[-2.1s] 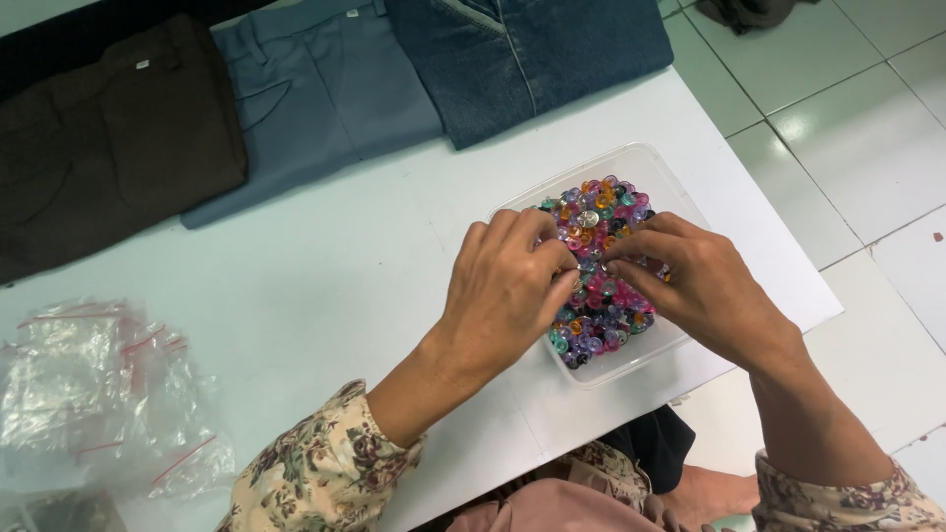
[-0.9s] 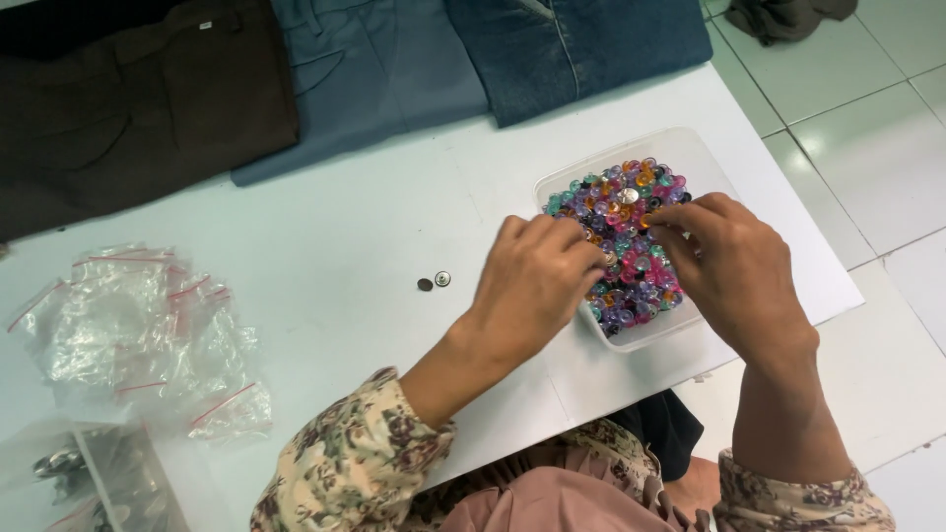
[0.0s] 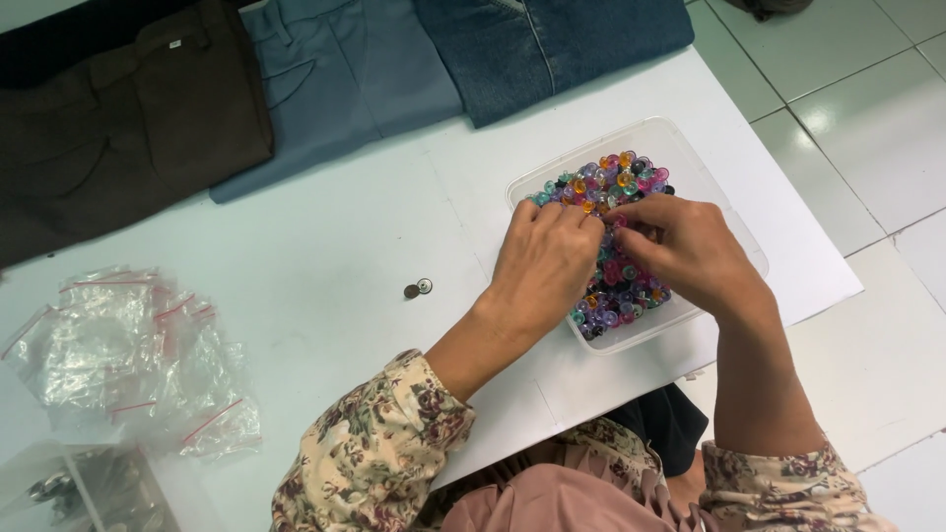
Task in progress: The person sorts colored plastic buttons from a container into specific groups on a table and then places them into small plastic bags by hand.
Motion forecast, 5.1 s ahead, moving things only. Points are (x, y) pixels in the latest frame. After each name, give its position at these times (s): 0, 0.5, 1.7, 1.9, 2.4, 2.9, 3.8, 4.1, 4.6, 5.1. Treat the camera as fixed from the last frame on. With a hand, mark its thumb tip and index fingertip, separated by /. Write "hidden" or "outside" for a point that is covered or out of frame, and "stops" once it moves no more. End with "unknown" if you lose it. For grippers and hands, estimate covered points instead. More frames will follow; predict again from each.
bronze metal button: hidden (509, 269) (418, 303) stops
bronze metal button: hidden (583, 250) (430, 281) stops
left hand: (578, 246)/(584, 237) (506, 286)/(517, 259) (569, 262)/(575, 245) (585, 233)/(614, 218) (591, 203)/(597, 200) (610, 191)/(608, 187) (612, 174)/(609, 178) (612, 175)/(609, 179) (611, 179)/(609, 182) (609, 180)/(600, 188)
right hand: (618, 232)/(614, 217) (590, 253)/(568, 239) (658, 232)/(644, 214) (656, 239)/(637, 236) (649, 237)/(633, 220) (648, 237)/(634, 226) (603, 268)/(593, 264) (637, 262)/(635, 253) (611, 264)/(590, 270) (615, 280)/(619, 278)

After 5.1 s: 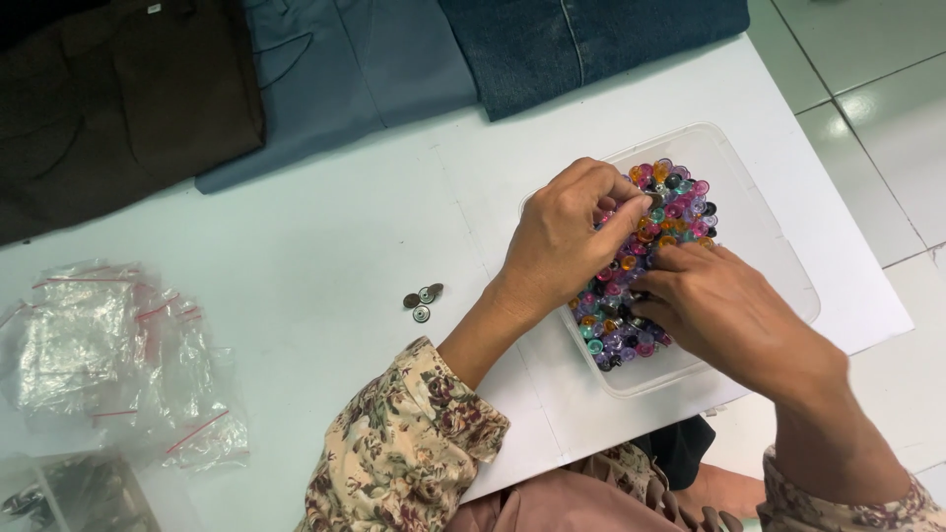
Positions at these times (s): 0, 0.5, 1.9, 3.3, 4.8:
bronze metal button: (652, 197) (580, 242) (416, 329) stops
bronze metal button: hidden (599, 293) (438, 324) stops
bronze metal button: hidden hidden hidden (631, 263) (460, 331)
left hand: (641, 203)/(630, 211) (561, 259)/(558, 262) (616, 299)/(621, 314) (603, 299)/(596, 291) (567, 311)/(585, 309)
right hand: (635, 304)/(639, 301) (616, 317)/(597, 289) (669, 302)/(666, 313) (635, 282)/(632, 274) (598, 344)/(599, 326)

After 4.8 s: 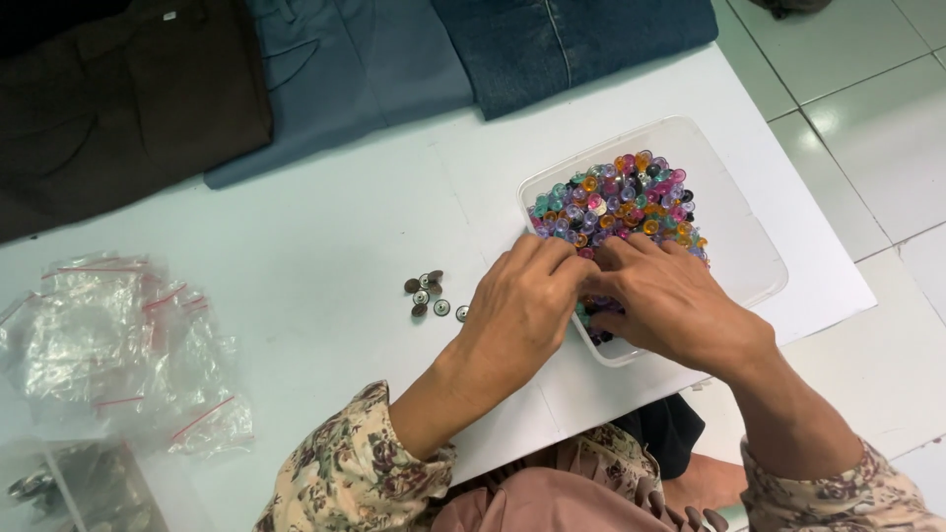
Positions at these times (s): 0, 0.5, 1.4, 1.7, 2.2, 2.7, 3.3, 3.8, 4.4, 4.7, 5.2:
bronze metal button: hidden hidden hidden hidden hidden (609, 272) (605, 269) (604, 270) (604, 271) (567, 274) (435, 348)
bronze metal button: hidden hidden hidden hidden hidden hidden hidden hidden (655, 273) (657, 259) (448, 344)
left hand: (570, 280)/(587, 277) (578, 276)/(588, 265) (582, 272)/(590, 263) (581, 272)/(590, 263) (584, 276)/(592, 261) (605, 276)/(599, 257) (596, 269)/(599, 249) (598, 270)/(598, 254) (595, 273)/(597, 259) (557, 283)/(548, 273) (418, 359)/(414, 349)
right hand: (597, 320)/(597, 303) (685, 263)/(657, 250) (657, 273)/(655, 286) (646, 281)/(639, 279) (621, 282)/(624, 273) (645, 289)/(631, 282) (666, 288)/(669, 289) (664, 300)/(669, 301) (671, 291)/(658, 274) (673, 282)/(666, 262) (461, 343)/(460, 341)

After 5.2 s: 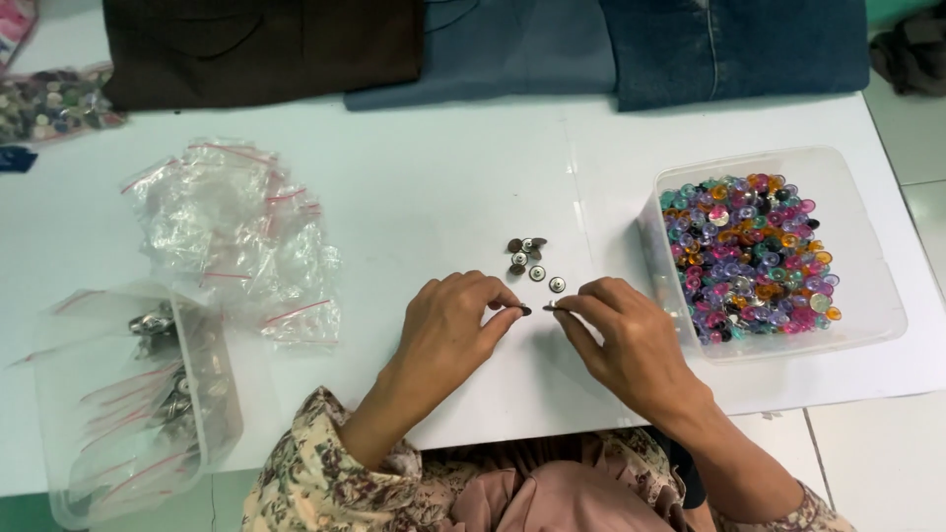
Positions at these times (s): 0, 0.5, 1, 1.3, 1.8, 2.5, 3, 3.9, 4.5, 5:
bronze metal button: (525, 310) (518, 282) stops
bronze metal button: (550, 306) (529, 288) stops
left hand: (515, 313)/(513, 303) (499, 289)/(498, 279) (603, 284)/(606, 275) (673, 245)/(679, 236) (681, 245)/(678, 240) (684, 242)/(677, 236) (685, 242)/(687, 235) stops
right hand: (560, 309)/(560, 307) (565, 298)/(565, 292) (689, 287)/(681, 258) (689, 275)/(668, 260) (774, 293)/(748, 287) (751, 289)/(735, 279) (748, 275)/(735, 263) (697, 275)/(701, 263) (678, 278)/(682, 256) (686, 279)/(679, 263)

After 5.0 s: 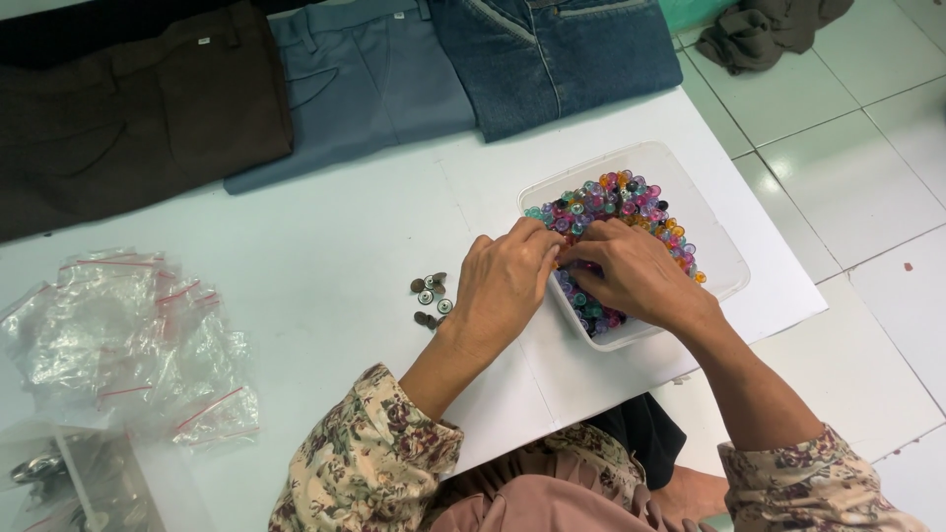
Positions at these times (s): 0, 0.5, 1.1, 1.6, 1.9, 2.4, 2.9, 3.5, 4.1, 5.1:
left hand: (552, 248)/(557, 242) (552, 247)/(556, 243) (550, 247)/(553, 243) (569, 244)/(565, 242) (569, 245)/(565, 245) (564, 245)/(560, 242) (563, 246)/(558, 243) (570, 249)/(565, 257) (570, 253)/(567, 259) (570, 239)/(570, 236)
right hand: (576, 276)/(568, 264) (618, 221)/(615, 205) (606, 239)/(592, 210) (594, 244)/(570, 204) (622, 221)/(598, 211) (603, 263)/(590, 246) (597, 272)/(571, 255) (664, 237)/(633, 239) (647, 220)/(638, 210) (580, 290)/(578, 265)

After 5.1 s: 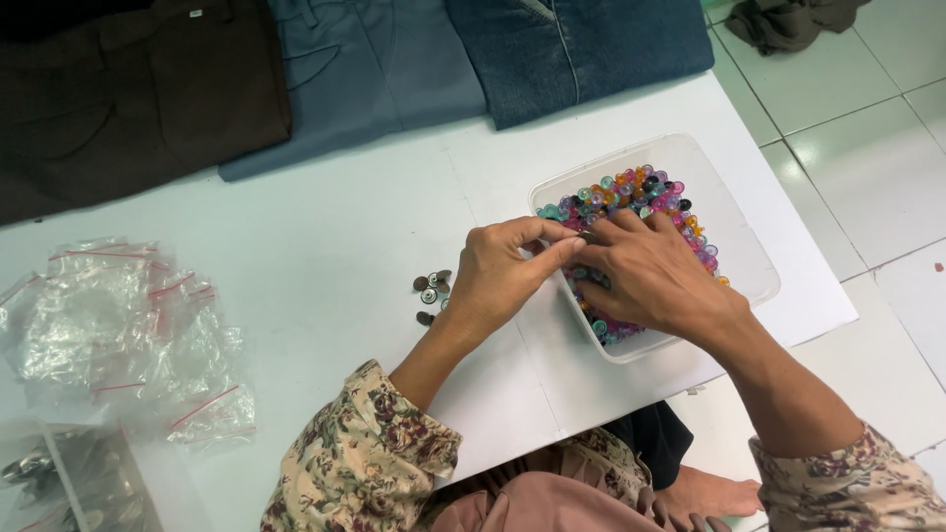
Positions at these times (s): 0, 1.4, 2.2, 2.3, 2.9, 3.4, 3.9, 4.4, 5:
right hand: (583, 292)/(582, 264) (583, 283)/(570, 246) (676, 294)/(651, 283) (677, 291)/(653, 273) (612, 248)/(590, 243) (646, 284)/(608, 275) (642, 224)/(595, 196) (624, 215)/(604, 229) (595, 242)/(591, 243)

